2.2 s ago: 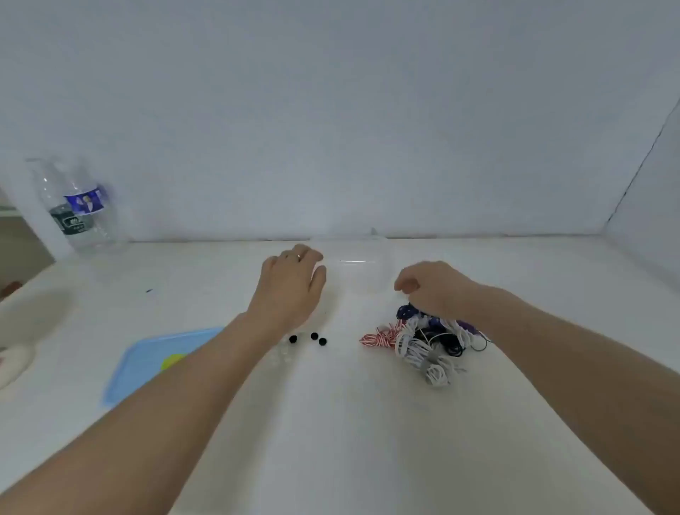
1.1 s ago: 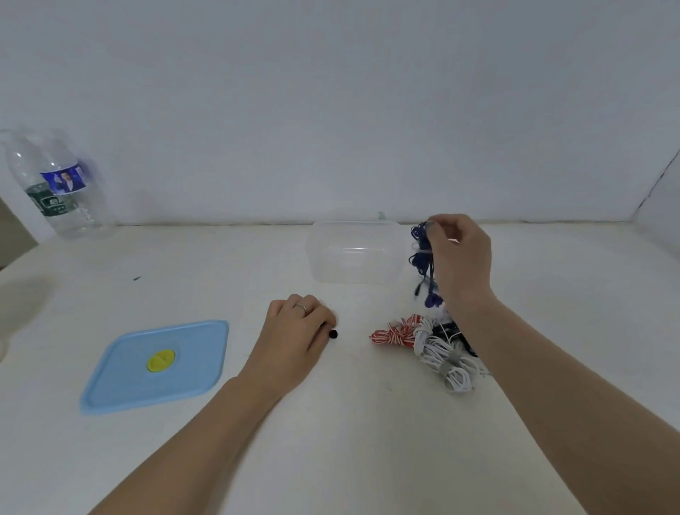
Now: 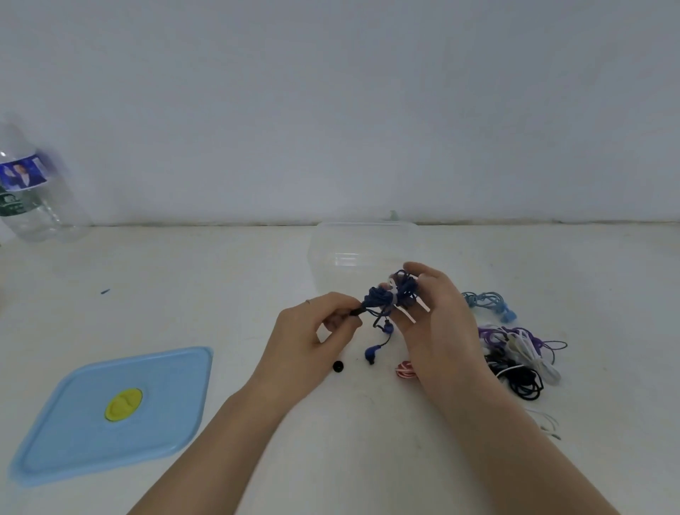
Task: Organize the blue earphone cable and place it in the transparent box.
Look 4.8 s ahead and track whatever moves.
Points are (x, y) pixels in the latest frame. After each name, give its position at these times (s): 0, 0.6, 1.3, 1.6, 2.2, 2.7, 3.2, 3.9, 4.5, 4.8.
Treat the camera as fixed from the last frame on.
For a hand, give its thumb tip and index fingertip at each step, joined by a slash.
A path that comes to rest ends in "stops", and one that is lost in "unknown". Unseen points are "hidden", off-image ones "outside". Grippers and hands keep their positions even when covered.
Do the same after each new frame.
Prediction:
dark blue earphones: (389, 295) (386, 282) (387, 279) (402, 291) (369, 315) (391, 344) (390, 345) stops
left hand: (352, 321)/(362, 312) (358, 338)/(362, 292) (368, 342)/(371, 323) (360, 325)/(359, 310) (353, 311)/(356, 304) (354, 314)/(347, 307) (351, 316)/(339, 324) (347, 319)/(347, 306) (347, 320)/(352, 308) (354, 319)/(354, 309)
right hand: (414, 281)/(401, 266) (402, 273)/(400, 266) (394, 276)/(399, 260) (417, 285)/(406, 267) (373, 317)/(353, 296) (373, 310)/(361, 297) (377, 304)/(358, 294) (370, 303)/(358, 299) (368, 299)/(359, 295) (367, 301)/(369, 295)

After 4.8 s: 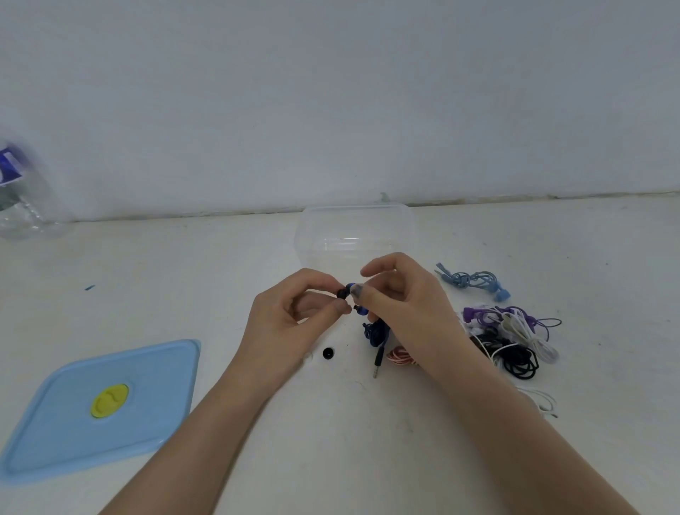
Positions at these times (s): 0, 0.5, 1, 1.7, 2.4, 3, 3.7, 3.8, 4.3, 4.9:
black ear tip: (328, 353) (328, 353) (328, 353) (328, 353) (328, 353) (328, 353) (335, 346) (336, 346) (335, 306) (339, 304)
left hand: (342, 304)/(342, 295) (340, 310)/(341, 296) (342, 302)/(340, 291) (340, 301)/(343, 285) (337, 305)/(338, 298) (334, 326)/(333, 317) (339, 351)/(340, 348) (337, 349)/(341, 347) (334, 312)/(332, 309) (329, 312)/(339, 302)
right hand: (356, 286)/(358, 279) (359, 294)/(359, 298) (358, 297)/(355, 301) (360, 283)/(356, 289) (357, 283)/(351, 295) (355, 288)/(349, 290) (356, 292)/(350, 289) (356, 292)/(351, 289) (352, 295)/(347, 295) (354, 293)/(349, 297)

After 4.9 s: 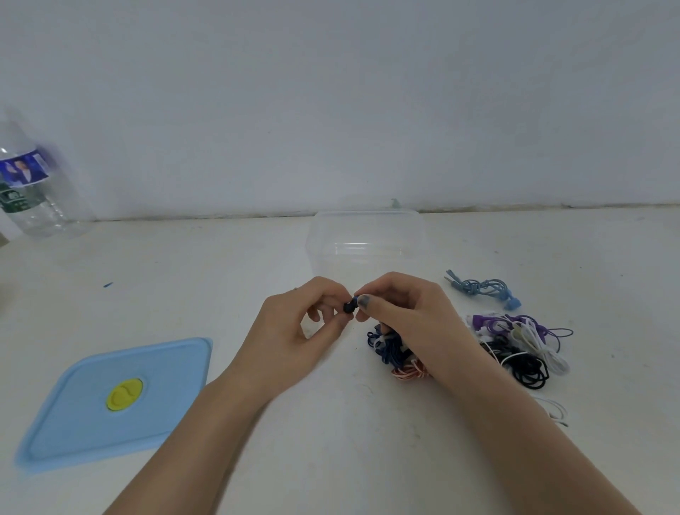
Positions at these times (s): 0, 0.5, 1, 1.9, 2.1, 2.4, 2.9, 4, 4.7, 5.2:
left hand: (338, 315)/(348, 305) (341, 311)/(351, 303) (338, 314)/(348, 309) (338, 315)/(330, 317) (340, 315)/(335, 318) (339, 315)/(340, 313) (337, 307)/(347, 300) (339, 305)/(344, 297) (349, 305)/(343, 295) (348, 301)/(348, 301)
right hand: (364, 297)/(358, 301) (361, 298)/(363, 304) (359, 302)/(361, 308) (354, 307)/(357, 313) (354, 305)/(357, 310) (357, 302)/(357, 309) (360, 298)/(362, 302) (363, 294)/(359, 293) (360, 304)/(358, 309) (360, 302)/(357, 312)

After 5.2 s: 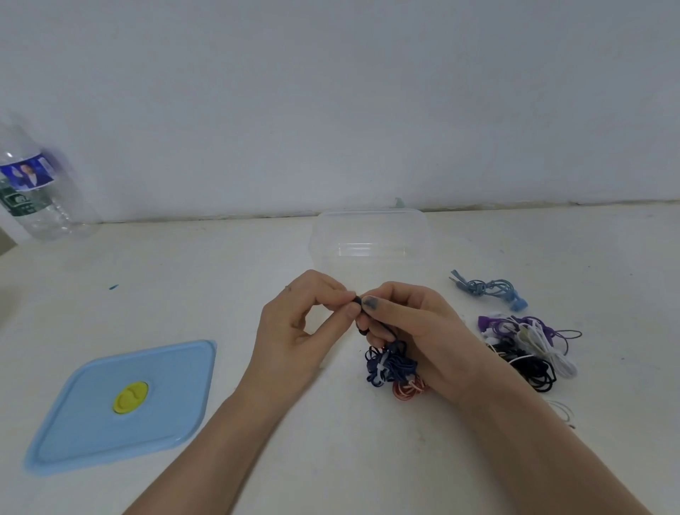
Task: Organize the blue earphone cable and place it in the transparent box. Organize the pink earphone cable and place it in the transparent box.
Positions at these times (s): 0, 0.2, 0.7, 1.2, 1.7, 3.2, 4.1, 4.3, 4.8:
dark blue earphones: (389, 363) (390, 365) (390, 363) (390, 365) (388, 354) (340, 263) stops
pink-red and white earphones: (408, 389) (408, 389) (408, 389) (408, 389) (408, 389) (408, 389) (408, 389) (437, 447) (408, 395)
left hand: (351, 304)/(351, 304) (353, 309)/(349, 306) (345, 301)/(346, 306) (345, 310)/(345, 314) (339, 293)/(342, 301) (313, 240)/(318, 228) (300, 370)/(311, 366) (300, 368)/(304, 369) (376, 375)/(367, 330)
right hand: (364, 305)/(361, 316) (364, 305)/(362, 317) (365, 306)/(355, 314) (359, 309)/(354, 318) (368, 311)/(352, 296) (359, 245)/(353, 248) (403, 397)/(413, 371) (403, 358)/(407, 356) (411, 303)/(394, 296)

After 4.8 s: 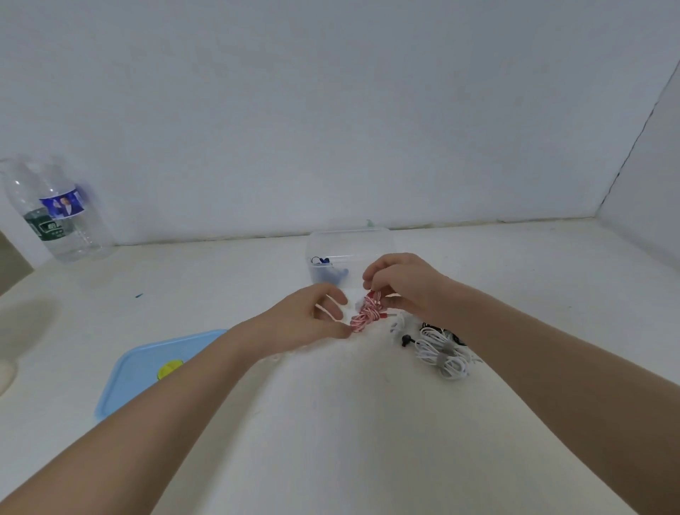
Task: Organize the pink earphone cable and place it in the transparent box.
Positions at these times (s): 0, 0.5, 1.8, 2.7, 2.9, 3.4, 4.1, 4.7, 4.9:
pink-red and white earphones: (369, 312) (369, 290) (363, 328) (354, 325) (354, 328) (352, 330) (361, 320) (351, 323) (337, 304)
left hand: (355, 332)/(348, 307) (361, 327)/(362, 295) (356, 319)/(355, 311) (342, 311)/(343, 309) (345, 308)/(339, 310) (335, 318)/(336, 317) (344, 325)/(340, 330) (334, 296)/(336, 314) (331, 295)/(330, 312)
right hand: (378, 288)/(365, 283) (380, 278)/(373, 266) (357, 298)/(349, 286) (352, 316)/(346, 304) (349, 318)/(345, 307) (357, 310)/(343, 306) (348, 298)/(347, 289) (342, 314)/(335, 289) (331, 311)/(330, 290)

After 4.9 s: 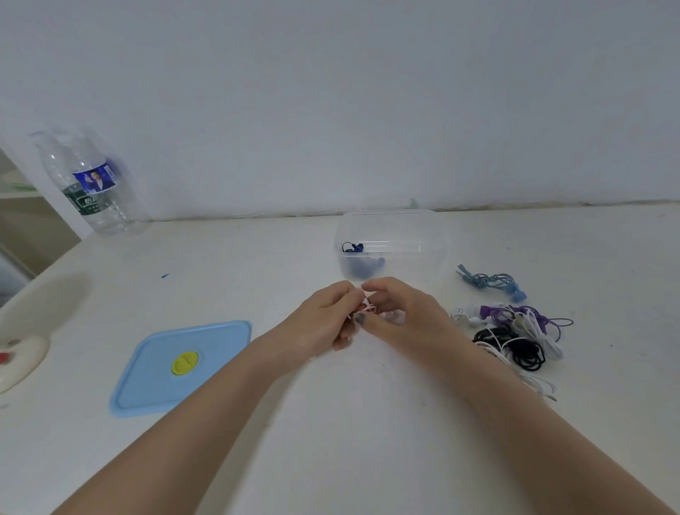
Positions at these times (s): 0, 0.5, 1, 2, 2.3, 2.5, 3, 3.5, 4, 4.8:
pink-red and white earphones: (364, 308) (360, 333) (383, 338) (379, 339) (393, 339) (393, 335) (392, 342) (394, 344) (389, 346) (388, 345)
translucent white ear tip: hidden hidden hidden (346, 335) (346, 335) (346, 335) (351, 322) (356, 309) stops
left hand: (359, 293)/(356, 315) (355, 287)/(351, 303) (356, 286)/(354, 302) (352, 289)/(351, 305) (339, 285)/(349, 299) (320, 286)/(332, 287) (347, 341)/(357, 337) (351, 311)/(352, 313) (348, 312)/(352, 307) (350, 310)/(354, 303)
right hand: (357, 313)/(357, 287) (363, 315)/(363, 309) (359, 319)/(377, 325) (357, 303)/(359, 303) (364, 291)/(366, 302) (367, 287)/(369, 299) (370, 296)/(360, 295) (371, 297)/(364, 299) (365, 299)/(360, 301) (365, 298)/(363, 302)

